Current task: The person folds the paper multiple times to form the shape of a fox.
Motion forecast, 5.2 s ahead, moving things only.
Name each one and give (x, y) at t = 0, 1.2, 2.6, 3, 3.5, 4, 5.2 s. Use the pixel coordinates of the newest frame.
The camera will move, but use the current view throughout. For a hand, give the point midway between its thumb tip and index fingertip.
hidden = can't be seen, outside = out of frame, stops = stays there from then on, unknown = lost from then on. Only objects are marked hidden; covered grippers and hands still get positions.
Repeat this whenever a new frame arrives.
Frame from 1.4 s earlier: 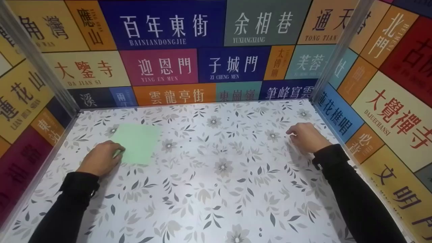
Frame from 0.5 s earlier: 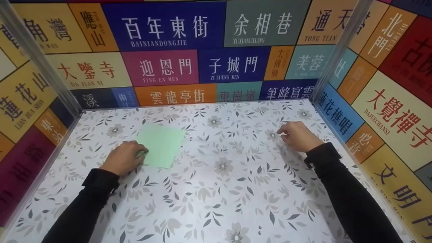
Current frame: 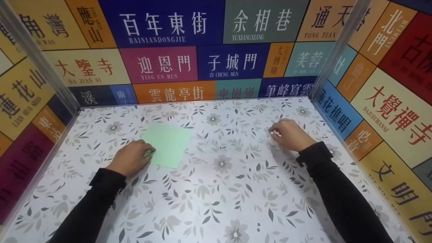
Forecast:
light green square paper: (166, 145) (186, 146) (204, 150) (204, 152) (206, 153) (209, 155) (209, 156)
left hand: (158, 151) (179, 152) (196, 154) (197, 156) (200, 157) (204, 160) (198, 152)
right hand: (275, 130) (254, 132) (233, 144) (231, 146) (227, 150) (226, 152) (228, 154)

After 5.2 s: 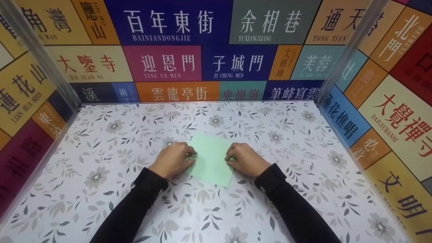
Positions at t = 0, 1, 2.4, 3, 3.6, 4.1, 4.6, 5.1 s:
left hand: (200, 154) (201, 134) (202, 132) (203, 132) (204, 130) (205, 131) (207, 133) (208, 134)

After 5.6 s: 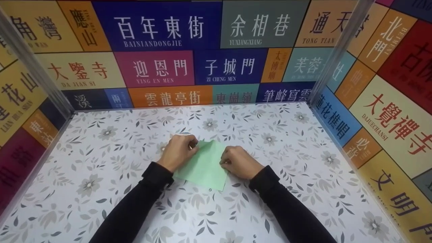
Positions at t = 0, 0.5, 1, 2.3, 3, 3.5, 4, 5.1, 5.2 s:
light green square paper: (204, 164) (206, 165) (209, 166) (213, 166) stops
left hand: (202, 143) (206, 149) (208, 154) (212, 162) (214, 166) (214, 168) (215, 169) stops

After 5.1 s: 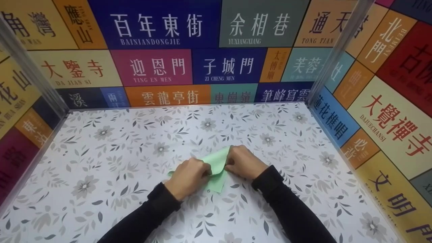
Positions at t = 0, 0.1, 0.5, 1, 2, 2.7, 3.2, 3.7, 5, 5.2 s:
right hand: (230, 165) (230, 165) (230, 165) (231, 164) (224, 169) (224, 169) (223, 170) (222, 170) (221, 173) (221, 173)

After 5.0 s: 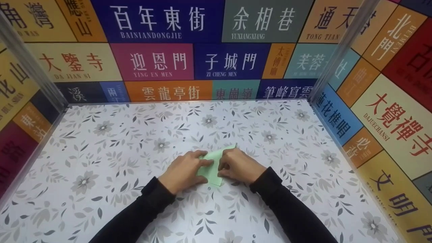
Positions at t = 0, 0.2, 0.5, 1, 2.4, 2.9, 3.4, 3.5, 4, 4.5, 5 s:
left hand: (215, 168) (214, 168) (213, 167) (214, 171) (213, 179) (215, 180) (214, 181) (213, 181) (212, 179) (216, 181) (212, 179)

